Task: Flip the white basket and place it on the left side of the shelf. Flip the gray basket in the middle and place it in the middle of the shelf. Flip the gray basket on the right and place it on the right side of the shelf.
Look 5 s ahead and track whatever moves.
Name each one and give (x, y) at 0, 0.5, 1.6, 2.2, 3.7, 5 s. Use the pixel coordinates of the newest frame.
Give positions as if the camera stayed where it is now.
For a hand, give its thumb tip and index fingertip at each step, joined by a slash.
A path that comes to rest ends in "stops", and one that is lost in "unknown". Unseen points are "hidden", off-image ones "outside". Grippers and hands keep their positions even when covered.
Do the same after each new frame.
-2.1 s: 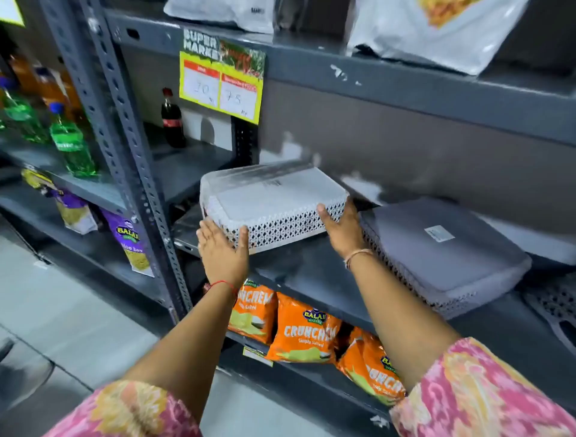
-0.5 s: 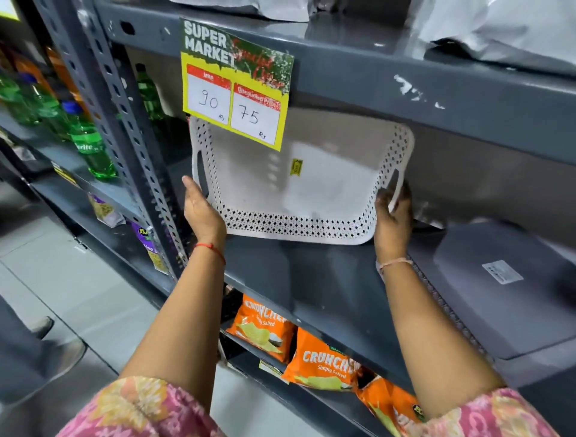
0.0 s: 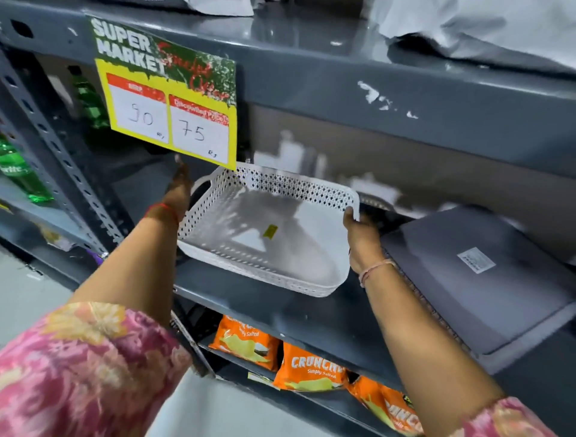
white plastic basket: (268, 230) (293, 226) stops
gray plastic basket: (481, 279) (481, 279) (523, 277) (509, 259) (481, 290) (481, 290)
right hand: (343, 202)/(345, 207) (367, 220)/(379, 189) outside outside outside outside

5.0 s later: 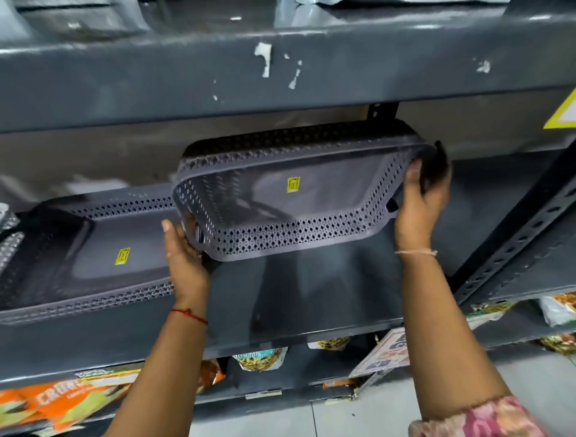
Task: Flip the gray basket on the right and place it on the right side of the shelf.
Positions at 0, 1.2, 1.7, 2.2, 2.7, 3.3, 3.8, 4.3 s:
white plastic basket: (6, 232) (6, 232) (6, 232) (6, 232) (6, 232) (6, 232) (6, 232) outside
gray plastic basket: (95, 252) (95, 252) (95, 252) (95, 252) (97, 253) (108, 240) (112, 234) (116, 233)
gray plastic basket: (301, 191) (311, 229) (331, 220) (331, 220) (331, 220) (331, 220) (331, 220) (323, 214)
left hand: (168, 221)/(203, 207) (216, 198)/(224, 207) (131, 240)/(114, 228) (40, 237)/(40, 227) outside (4, 241)/(14, 242) (11, 233)/(20, 235) (18, 258)/(22, 229)
right hand: (411, 161)/(426, 149) (329, 194)/(364, 165) (211, 224)/(237, 213) (191, 228)/(208, 220) (199, 227)/(200, 220) (207, 224)/(204, 208) (211, 221)/(207, 199) (207, 238)/(216, 196)

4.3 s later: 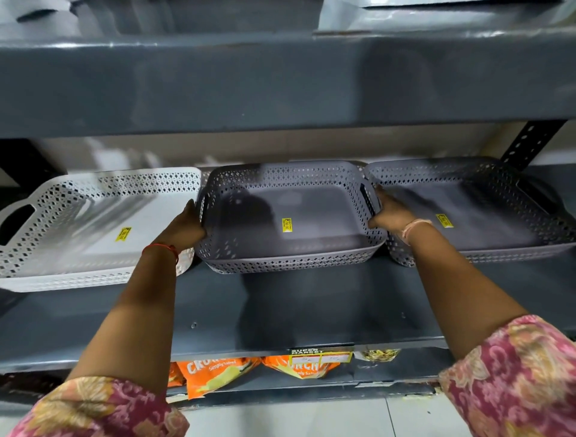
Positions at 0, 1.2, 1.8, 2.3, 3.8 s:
white plastic basket: (101, 228) (77, 266) (63, 281) (54, 290) (50, 290)
gray plastic basket: (290, 217) (291, 251) (292, 272) stops
gray plastic basket: (468, 211) (488, 239) (506, 263) (509, 265) (522, 276)
left hand: (204, 235)/(197, 206) (197, 274)/(197, 254) (185, 290)/(189, 258) (186, 295)/(190, 267) (187, 300)/(188, 264)
right hand: (368, 227)/(372, 186) (394, 259)/(389, 210) (400, 286)/(398, 235) (397, 284)/(394, 235) (393, 293)/(398, 231)

